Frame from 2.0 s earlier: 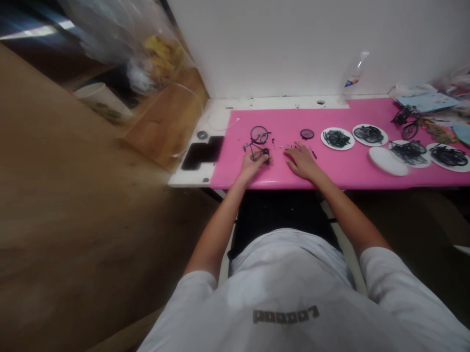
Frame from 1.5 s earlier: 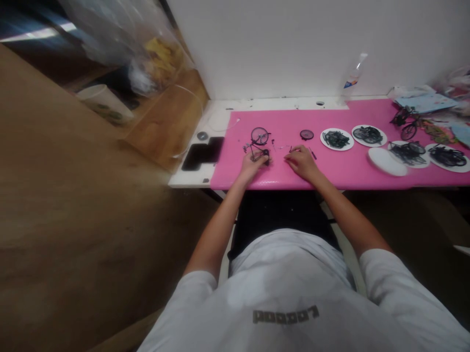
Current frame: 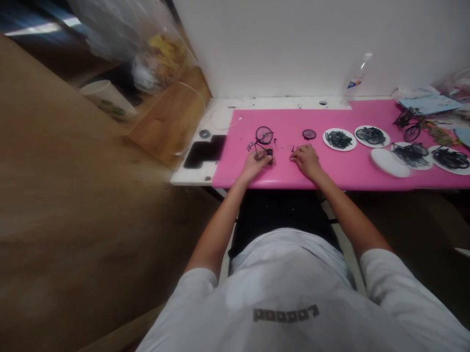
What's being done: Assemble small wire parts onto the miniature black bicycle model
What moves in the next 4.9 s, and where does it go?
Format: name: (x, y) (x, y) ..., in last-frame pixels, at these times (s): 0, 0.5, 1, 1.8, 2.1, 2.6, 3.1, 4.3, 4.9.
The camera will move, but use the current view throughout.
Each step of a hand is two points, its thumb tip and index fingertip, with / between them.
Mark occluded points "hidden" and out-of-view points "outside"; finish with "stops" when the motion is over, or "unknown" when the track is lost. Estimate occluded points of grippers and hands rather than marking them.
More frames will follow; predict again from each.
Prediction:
miniature black bicycle model: (262, 146) (262, 146) (263, 146) (264, 147) (264, 146) (265, 145) (271, 145) stops
left hand: (274, 156)/(269, 152) (274, 156)/(270, 152) (274, 156)/(270, 152) (275, 158)/(270, 153) (275, 157)/(270, 153) (276, 156)/(272, 151) (282, 158)/(279, 150) (287, 161)/(283, 152) (289, 160)/(284, 151)

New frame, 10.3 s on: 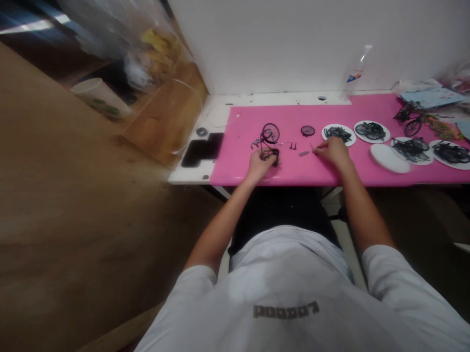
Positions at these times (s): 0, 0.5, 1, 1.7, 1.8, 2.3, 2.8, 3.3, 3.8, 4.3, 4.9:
small dark screwdriver: (314, 151) (311, 140) (279, 153) (278, 157) stops
right hand: (314, 150)/(317, 150) (308, 141)/(306, 141) (281, 156)/(277, 157) (281, 159)/(275, 159) (281, 159)/(275, 159) (281, 159)/(275, 158) (282, 159)/(275, 158) (282, 159)/(275, 158) (280, 160)/(276, 156) (278, 160)/(276, 156) (279, 157)/(282, 160)

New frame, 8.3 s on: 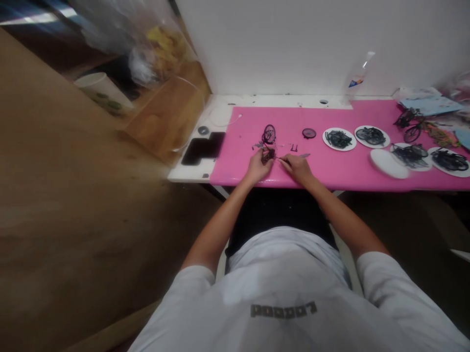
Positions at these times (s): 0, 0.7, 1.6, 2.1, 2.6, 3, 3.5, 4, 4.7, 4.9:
miniature black bicycle model: (267, 146) (268, 146) (267, 146) (268, 146) (268, 147) (269, 146) (280, 150) (279, 155) stops
small dark screwdriver: (281, 158) (282, 160) (284, 155) (284, 155) (283, 157) (282, 154) (289, 155) (290, 160) (290, 164) (290, 164)
left hand: (272, 160)/(272, 148) (273, 160)/(272, 149) (276, 156)/(272, 153) (276, 156)/(273, 154) (276, 157)/(274, 154) (276, 157)/(274, 150) (282, 158)/(280, 151) (282, 159)/(280, 154) (279, 161)/(278, 156) (278, 160)/(277, 155)
right hand: (280, 160)/(280, 162) (280, 160)/(281, 165) (281, 156)/(281, 156) (282, 157)/(281, 156) (281, 159)/(279, 158) (282, 156)/(281, 155) (285, 155)/(286, 153) (283, 157)/(281, 156) stops

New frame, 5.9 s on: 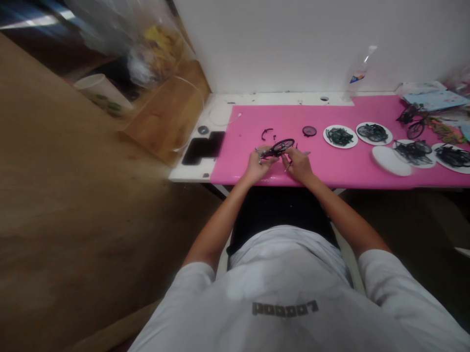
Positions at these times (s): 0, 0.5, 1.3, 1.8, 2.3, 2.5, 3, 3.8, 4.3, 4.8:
miniature black bicycle model: (277, 150) (279, 151) (271, 142) (269, 143) (267, 143) (265, 143) (261, 142) (255, 143) stops
small dark screwdriver: (289, 162) (289, 162) (288, 161) (287, 161) (286, 161) (288, 160) (306, 149) (311, 146) stops
left hand: (280, 158)/(278, 152) (282, 157)/(280, 152) (280, 153)/(279, 146) (278, 151)/(278, 148) (277, 150)/(276, 148) (275, 149)/(275, 147) (271, 147)/(271, 146) (265, 146)/(264, 145) stops
right hand: (282, 156)/(280, 154) (282, 156)/(281, 154) (282, 160)/(280, 159) (282, 160)/(279, 160) (281, 162)/(278, 159) (282, 160)/(280, 159) (298, 149)/(302, 152) (316, 143)/(313, 142) stops

